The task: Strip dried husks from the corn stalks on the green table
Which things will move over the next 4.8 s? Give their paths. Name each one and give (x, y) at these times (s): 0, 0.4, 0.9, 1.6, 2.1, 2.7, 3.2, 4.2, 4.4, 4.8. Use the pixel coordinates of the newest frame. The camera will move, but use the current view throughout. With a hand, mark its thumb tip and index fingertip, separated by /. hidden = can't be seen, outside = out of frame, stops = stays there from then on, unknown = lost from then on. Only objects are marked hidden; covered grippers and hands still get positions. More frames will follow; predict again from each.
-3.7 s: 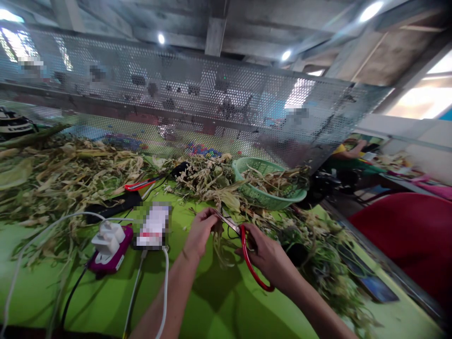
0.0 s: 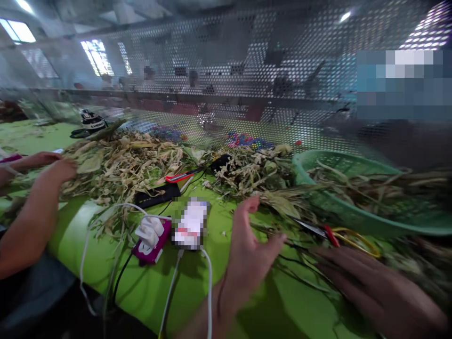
corn stalk piece with pale husks: (277, 235) (295, 250) (300, 224) (333, 246) (322, 237) (300, 231) (330, 241) (311, 236) (282, 219) (301, 228)
left hand: (281, 233)/(256, 198) (296, 254)/(304, 250) (284, 238)/(281, 237) (301, 266)/(299, 268) (297, 256)/(300, 258) (297, 246)/(289, 250) (298, 255)/(299, 259) (293, 245)/(297, 252) (289, 240)/(290, 248) (303, 251)/(302, 258)
right hand: (335, 271)/(312, 253) (324, 262)/(306, 253) (361, 264)/(350, 259) (345, 264)/(332, 258) (337, 259)/(320, 247) (312, 276)/(300, 270) (341, 255)/(330, 255) (314, 262)/(313, 254) (298, 266)/(293, 263) (339, 254)/(324, 247)

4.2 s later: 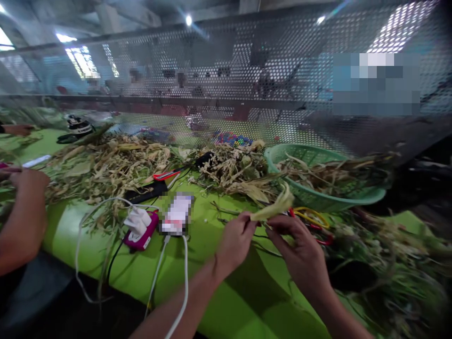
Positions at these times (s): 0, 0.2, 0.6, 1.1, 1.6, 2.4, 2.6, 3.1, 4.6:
corn stalk piece with pale husks: (268, 211) (249, 201) (262, 206) (277, 217) (278, 219) (267, 213) (264, 210) (233, 194) (281, 197)
left hand: (255, 219)/(260, 226) (252, 216)/(255, 223) (262, 223)/(263, 230) (262, 228)/(264, 233) (268, 234)/(270, 240) (261, 226)/(261, 230) (263, 225)/(261, 232) (232, 203)/(229, 211) (291, 218)/(284, 217)
right hand: (269, 230)/(269, 225) (259, 236)/(256, 234) (285, 221)/(279, 219) (292, 224)/(291, 225) (293, 221)/(288, 218) (268, 237)/(261, 229) (264, 242)/(257, 225) (330, 270)/(301, 249) (285, 207)/(284, 204)

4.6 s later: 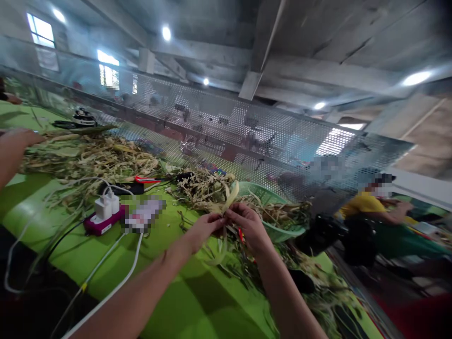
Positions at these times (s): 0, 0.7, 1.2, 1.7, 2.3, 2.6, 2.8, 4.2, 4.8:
corn stalk piece with pale husks: (227, 205) (230, 208) (226, 204) (228, 206) (227, 209) (225, 207) (222, 206) (215, 200) (225, 207)
left hand: (230, 220)/(229, 224) (228, 221)/(226, 210) (227, 217)/(224, 212) (226, 216)/(224, 214) (222, 216)/(218, 213) (222, 217)/(217, 217) (222, 213)/(219, 220) (220, 212)/(218, 211) (226, 221)/(224, 217)

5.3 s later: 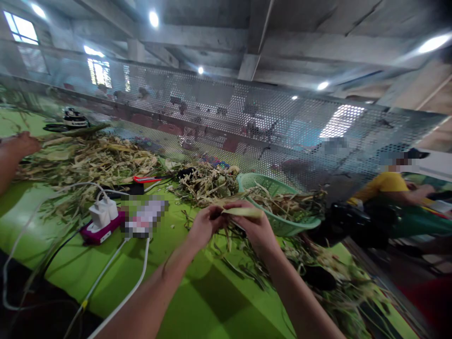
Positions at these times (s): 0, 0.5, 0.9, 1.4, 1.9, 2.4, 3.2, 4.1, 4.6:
corn stalk piece with pale husks: (233, 213) (223, 214) (227, 219) (229, 213) (230, 211) (220, 206) (218, 204) (227, 207) (227, 206)
left hand: (231, 218)/(227, 217) (218, 207)/(220, 198) (220, 207)/(219, 201) (221, 212)/(221, 202) (227, 214)/(225, 207) (214, 204)/(209, 200) (219, 209)/(213, 201) (227, 219)/(224, 206) (227, 216)/(226, 219)
right hand: (231, 215)/(226, 207) (226, 220)/(220, 221) (226, 220)/(224, 221) (230, 217)/(230, 210) (230, 215)/(231, 209) (225, 213)/(224, 209) (226, 221)/(217, 217) (229, 210)/(231, 215) (231, 208)/(233, 217)

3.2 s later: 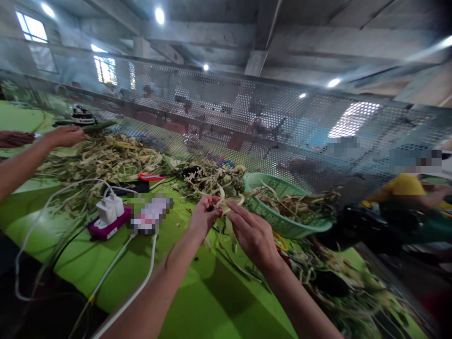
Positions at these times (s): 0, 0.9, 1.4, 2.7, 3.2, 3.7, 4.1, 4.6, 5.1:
corn stalk piece with pale husks: (225, 203) (234, 207) (235, 206) (235, 205) (230, 202) (229, 204) (234, 204) (234, 203) (231, 207)
left hand: (226, 209)/(219, 201) (234, 219)/(231, 205) (234, 216)/(233, 219) (238, 217)/(235, 216) (227, 211)/(228, 210) (230, 219)/(234, 217) (236, 221)/(236, 219) stops
right hand: (233, 221)/(224, 217) (236, 210)/(238, 215) (238, 208)/(240, 217) (239, 209)/(239, 215) (235, 209)/(233, 211) (233, 213)/(231, 211) (235, 210)/(240, 213) (245, 205)/(244, 205) (234, 216)/(231, 215)

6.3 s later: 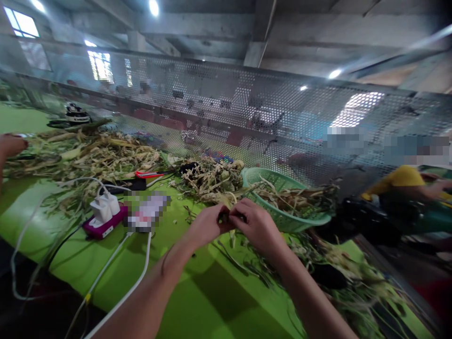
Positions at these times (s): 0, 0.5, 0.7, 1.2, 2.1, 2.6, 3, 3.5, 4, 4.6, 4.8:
corn stalk piece with pale husks: (230, 204) (229, 210) (231, 207) (232, 201) (215, 199) (218, 197) (228, 199) (223, 201) (232, 208) (227, 204) (229, 203)
left hand: (234, 224)/(229, 221) (231, 221)/(236, 216) (236, 223)/(237, 221) (238, 223)/(235, 220) (220, 198)/(217, 197) (221, 198)/(214, 197) (228, 206)/(225, 204) (224, 202)/(222, 208) (240, 223)/(242, 227) (237, 225)/(235, 229) (241, 227)/(242, 226)
right hand: (233, 216)/(233, 220) (238, 212)/(234, 214) (237, 216)/(234, 219) (235, 217)/(225, 213) (224, 223)/(225, 227) (224, 237)/(228, 243) (237, 201)/(233, 210) (234, 203)/(233, 227) (235, 204)/(237, 211) (229, 214)/(230, 217) (232, 212)/(233, 214)

